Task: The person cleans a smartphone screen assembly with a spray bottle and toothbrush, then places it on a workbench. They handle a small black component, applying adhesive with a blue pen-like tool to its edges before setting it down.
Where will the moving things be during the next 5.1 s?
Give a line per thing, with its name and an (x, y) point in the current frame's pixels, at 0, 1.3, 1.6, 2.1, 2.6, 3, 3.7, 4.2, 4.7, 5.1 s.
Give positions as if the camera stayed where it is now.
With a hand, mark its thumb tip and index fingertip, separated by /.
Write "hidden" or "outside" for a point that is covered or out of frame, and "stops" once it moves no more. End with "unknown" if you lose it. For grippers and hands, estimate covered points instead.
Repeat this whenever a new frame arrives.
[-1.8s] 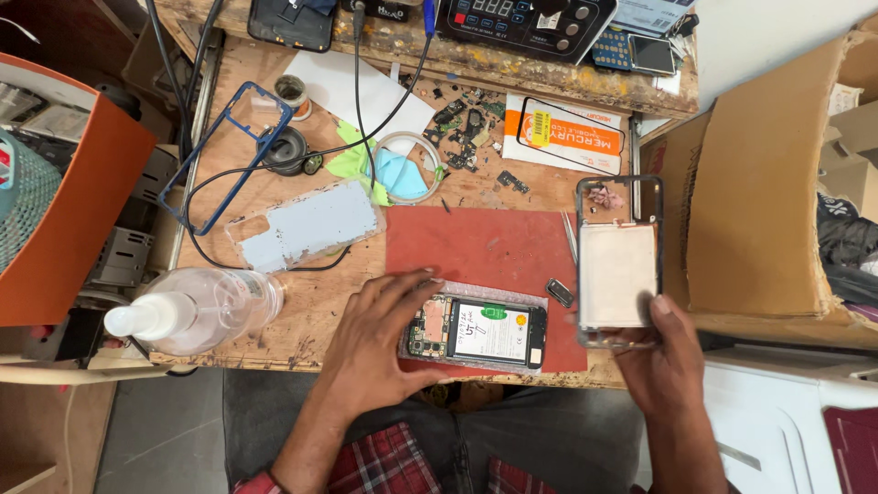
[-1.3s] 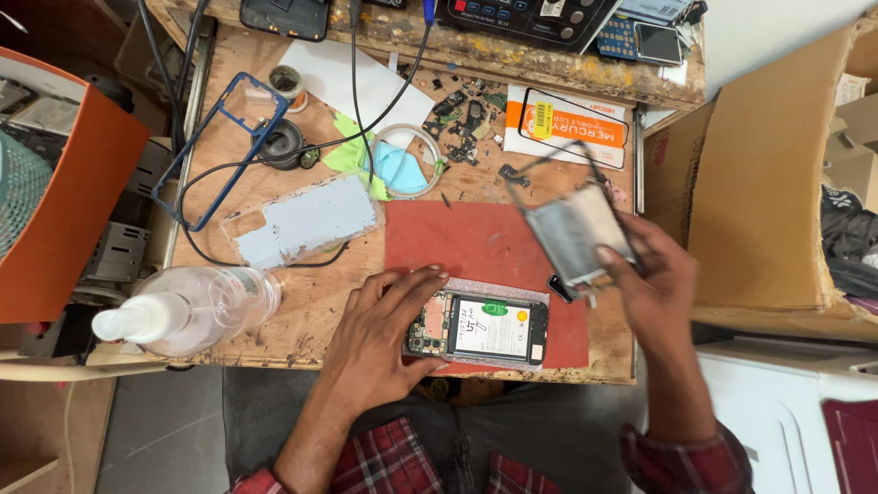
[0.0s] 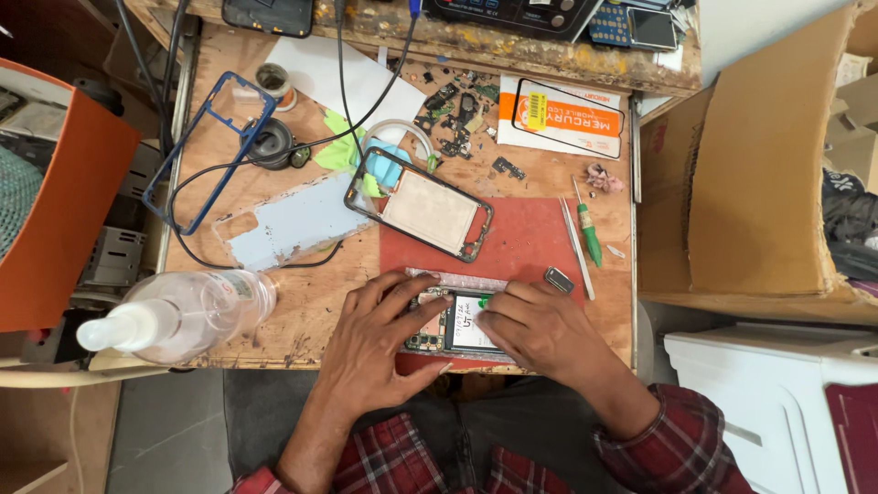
left hand: (444, 367)/(443, 301) (442, 359)/(447, 316) (439, 365)/(447, 315) (439, 363)/(447, 315) (439, 360)/(449, 314) (441, 363)/(450, 314) (443, 363)/(452, 314) (444, 360)/(453, 313) (447, 356)/(441, 293) (429, 332)/(429, 295)
right hand: (485, 327)/(484, 318) (496, 317)/(490, 308) (487, 312)/(484, 302) (509, 304)/(507, 301) (611, 309)/(610, 301) (542, 363)/(544, 345) (532, 375)/(543, 348) (539, 369)/(547, 338) (546, 366)/(550, 343) (512, 300)/(528, 254)

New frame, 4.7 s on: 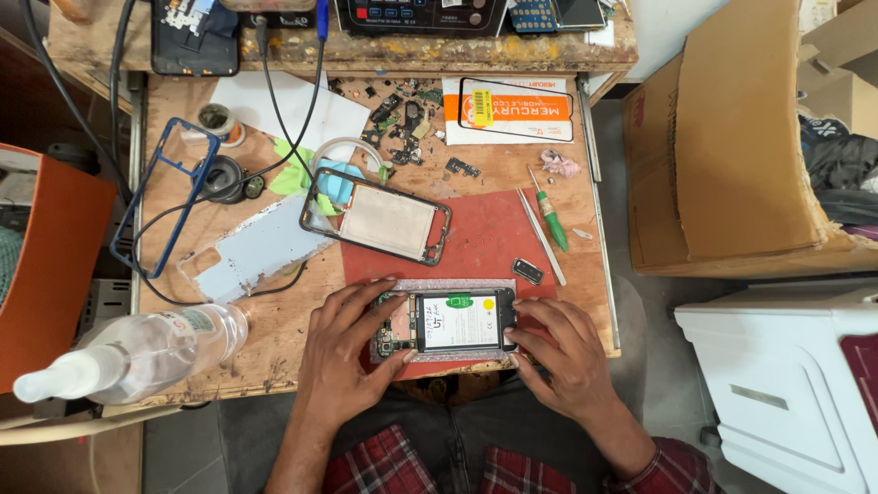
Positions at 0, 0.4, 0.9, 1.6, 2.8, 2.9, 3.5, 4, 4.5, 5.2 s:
black phone mid-frame with metal plate: (376, 217) (376, 217) (348, 233) outside (93, 420) (99, 420) (119, 415) (114, 422) (117, 411) (99, 411)
clear spray bottle with white nozzle: (148, 355) (148, 355) (148, 355) (148, 355) (305, 463) (293, 480) outside (323, 438) (313, 455) (317, 473)
left hand: (412, 357)/(400, 296) (389, 335)/(381, 299) (328, 386)/(283, 313) outside outside/(86, 351) outside/(97, 355) outside/(113, 354) outside/(112, 351) outside/(107, 342) outside/(102, 328)
right hand: (515, 354)/(515, 330) (467, 293)/(473, 247) (370, 302)/(383, 203) (135, 413)/(30, 335) outside/(238, 410) outside/(216, 453) outside/(212, 474) (275, 459)/(261, 376) (270, 489)/(250, 404) outside/(259, 430)

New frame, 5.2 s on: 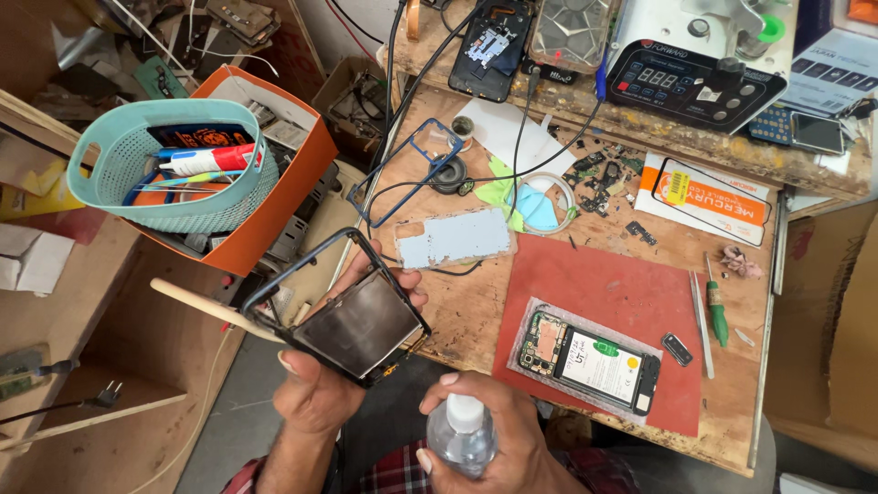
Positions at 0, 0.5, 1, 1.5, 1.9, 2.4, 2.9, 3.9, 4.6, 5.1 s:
black phone mid-frame with metal plate: (338, 310) (341, 316) (341, 316) (342, 314) (291, 295) (321, 333) (527, 447) (385, 325) (402, 383) (389, 341)
clear spray bottle with white nozzle: (461, 439) (438, 445) (458, 424) (435, 448) (504, 309) (441, 269) stops
left hand: (286, 357)/(372, 253) (291, 372)/(379, 260) (294, 371)/(378, 260) (298, 365)/(376, 263) (242, 339)/(313, 242) (276, 371)/(358, 295) (466, 424)/(490, 368) (250, 328)/(263, 303) (380, 381)/(386, 370) (227, 333)/(274, 304)
right hand: (425, 449)/(449, 378) (407, 463)/(419, 388) (431, 441)/(447, 365) (405, 466)/(420, 398) (465, 306)/(520, 252) (444, 314)/(493, 239) (632, 410)/(603, 392) (415, 377)/(392, 352) (428, 429)/(415, 384) (402, 412)/(378, 381)

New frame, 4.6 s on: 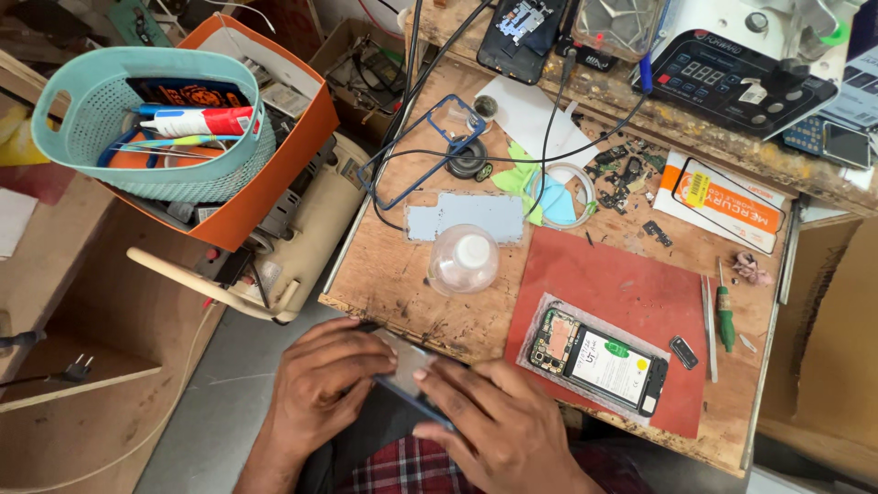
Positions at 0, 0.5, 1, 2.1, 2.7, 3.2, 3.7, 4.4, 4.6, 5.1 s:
black phone mid-frame with metal plate: (409, 376) (402, 334) (395, 334) (376, 368) (423, 362) (464, 351) (445, 396) (266, 309) (249, 316) (247, 332)
clear spray bottle with white nozzle: (465, 259) (465, 259) (465, 259) (465, 259) (465, 259) (465, 259) (465, 259) (463, 264) (444, 366) (396, 428)
left hand: (382, 372)/(390, 361) (224, 318)/(273, 287) (246, 310)/(288, 285) (246, 308)/(286, 282) (340, 332)/(347, 301) (370, 353)/(375, 326) (426, 431)/(421, 414) (310, 316)/(300, 304) (295, 312)/(291, 291) (293, 315)/(281, 291)
right hand: (437, 425)/(426, 379) (415, 409)/(391, 377) (412, 386)/(375, 357) (413, 378)/(391, 343) (473, 368)/(455, 338) (502, 378)/(505, 323) (535, 399)/(525, 355) (420, 272)/(476, 239) (413, 376)/(453, 294) (365, 439)/(369, 351)

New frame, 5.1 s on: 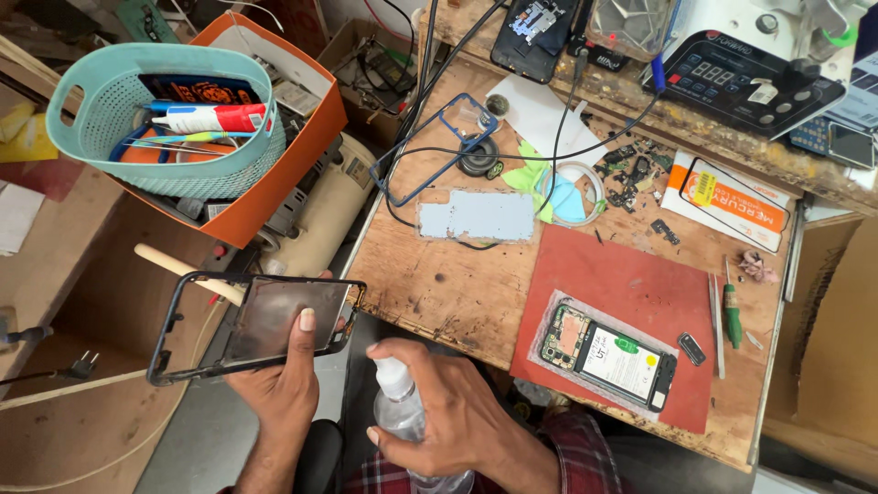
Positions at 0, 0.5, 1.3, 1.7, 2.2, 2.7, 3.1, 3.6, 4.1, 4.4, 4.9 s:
black phone mid-frame with metal plate: (261, 325) (266, 328) (421, 408) (556, 393) (508, 380) (607, 370) (615, 389) (493, 363) (526, 346) (524, 342) (534, 385)
clear spray bottle with white nozzle: (409, 423) (486, 306) (457, 246) stops
left hand: (306, 309)/(295, 284) (310, 304)/(307, 296) (373, 398)/(401, 372) (370, 350)/(374, 313) (346, 325)/(338, 291) (435, 369)/(441, 332) (407, 349)/(411, 315) (371, 322)/(373, 288) (462, 368)/(473, 358) (488, 404)/(491, 398) (508, 434)/(489, 443)
right hand: (377, 433)/(382, 346) (450, 309)/(553, 251) (453, 442)/(436, 382) (667, 459)/(636, 415) (559, 423)/(539, 391) (646, 422)/(654, 394) (672, 438)/(667, 412) (548, 422)/(524, 402) (630, 406)/(646, 332) (559, 435)/(550, 386) (559, 437)/(567, 420)

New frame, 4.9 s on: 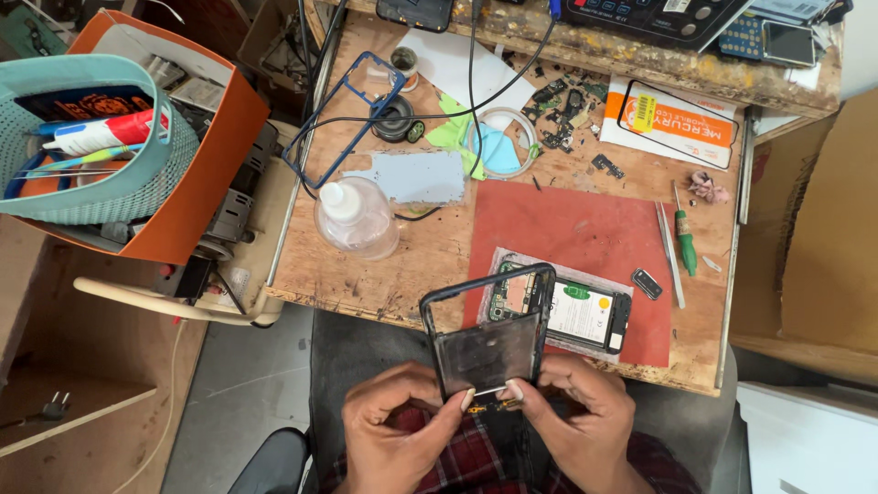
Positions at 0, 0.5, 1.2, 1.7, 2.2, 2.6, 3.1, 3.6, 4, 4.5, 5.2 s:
black phone mid-frame with metal plate: (486, 340) (481, 334) (494, 366) (487, 360) (490, 361) (487, 374) (444, 397) (222, 417) (201, 423) (191, 416) (240, 339)
clear spray bottle with white nozzle: (357, 217) (357, 217) (357, 217) (357, 217) (357, 217) (357, 217) (357, 217) (341, 207) (334, 374) (376, 418) (408, 411)
left hand: (464, 393)/(445, 406) (459, 393)/(453, 381) (474, 390)/(454, 399) (469, 386)/(443, 400) (469, 385)/(458, 391) (464, 380)/(460, 393) (425, 395)/(407, 404) (197, 392)/(207, 344) (195, 391)/(178, 357) (172, 393)/(171, 343) (219, 336)/(205, 272)
right hand: (520, 385)/(525, 367) (525, 381)/(522, 376) (500, 387)/(494, 371) (497, 380)/(492, 366) (505, 376)/(496, 361) (515, 395)/(508, 391) (529, 344)/(527, 305) (298, 218)/(316, 153) (304, 385)/(272, 307) (347, 431)/(322, 351) (374, 436)/(375, 353)

